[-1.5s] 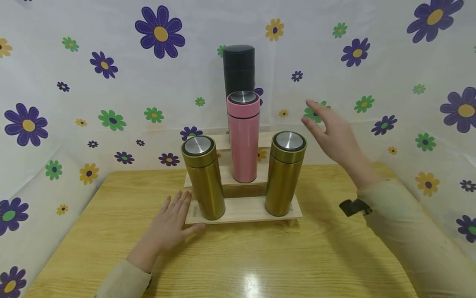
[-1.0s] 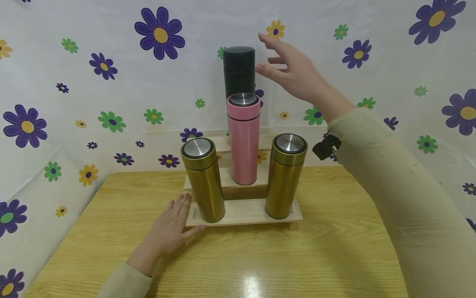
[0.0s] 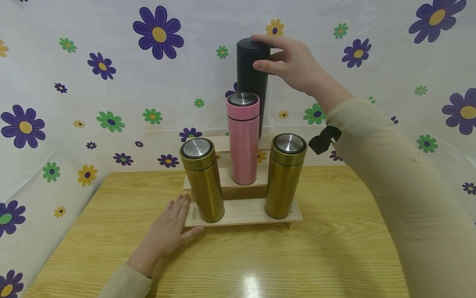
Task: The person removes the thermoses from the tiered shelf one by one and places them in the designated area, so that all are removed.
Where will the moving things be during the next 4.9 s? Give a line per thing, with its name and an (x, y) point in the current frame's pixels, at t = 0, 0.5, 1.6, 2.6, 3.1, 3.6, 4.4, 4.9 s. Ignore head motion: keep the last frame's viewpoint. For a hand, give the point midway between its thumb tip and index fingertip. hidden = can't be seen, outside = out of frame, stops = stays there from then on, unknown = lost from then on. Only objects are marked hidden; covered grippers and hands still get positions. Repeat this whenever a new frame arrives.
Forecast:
black thermos: (252, 85) (300, 86) (320, 140) (317, 148) stops
right hand: (255, 54) (314, 50) (329, 111) (322, 124) (322, 123) (322, 124) (326, 118) (289, 140)

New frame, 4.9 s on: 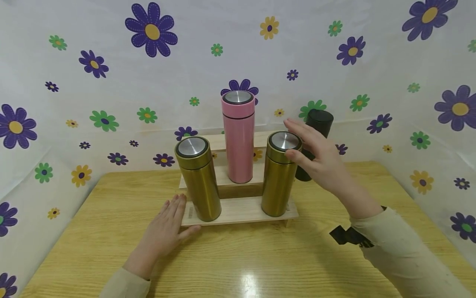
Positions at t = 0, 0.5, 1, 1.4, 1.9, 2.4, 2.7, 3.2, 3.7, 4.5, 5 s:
gold thermos: (280, 175) (281, 175) (314, 169) (340, 161) (348, 154) (347, 150) (348, 150) (347, 150) stops
pink thermos: (239, 138) (239, 138) (239, 138) (239, 138) (239, 138) (239, 138) (239, 138) (239, 138) (239, 138) (240, 138) (275, 145)
right hand: (285, 138) (282, 144) (319, 135) (347, 127) (355, 122) (355, 118) (356, 119) (357, 117) (295, 105) (240, 103) (281, 111)

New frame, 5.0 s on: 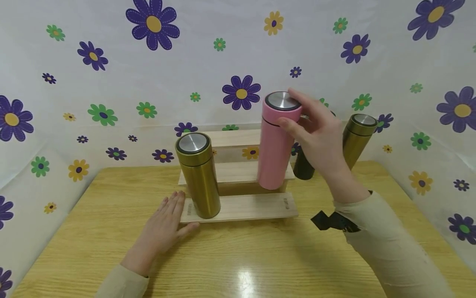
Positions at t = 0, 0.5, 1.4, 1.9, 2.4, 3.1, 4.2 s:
pink thermos: (277, 142) (334, 156) (360, 175) (362, 175) (369, 174) stops
right hand: (284, 108) (352, 121) (377, 146) (381, 148) (382, 148) (274, 146) (191, 153)

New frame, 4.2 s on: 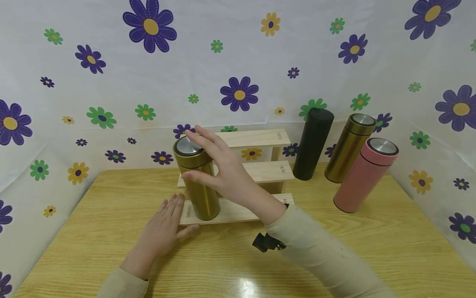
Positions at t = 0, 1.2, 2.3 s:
gold thermos: (199, 180) (291, 174) (321, 169)
right hand: (189, 155) (296, 145) (328, 140)

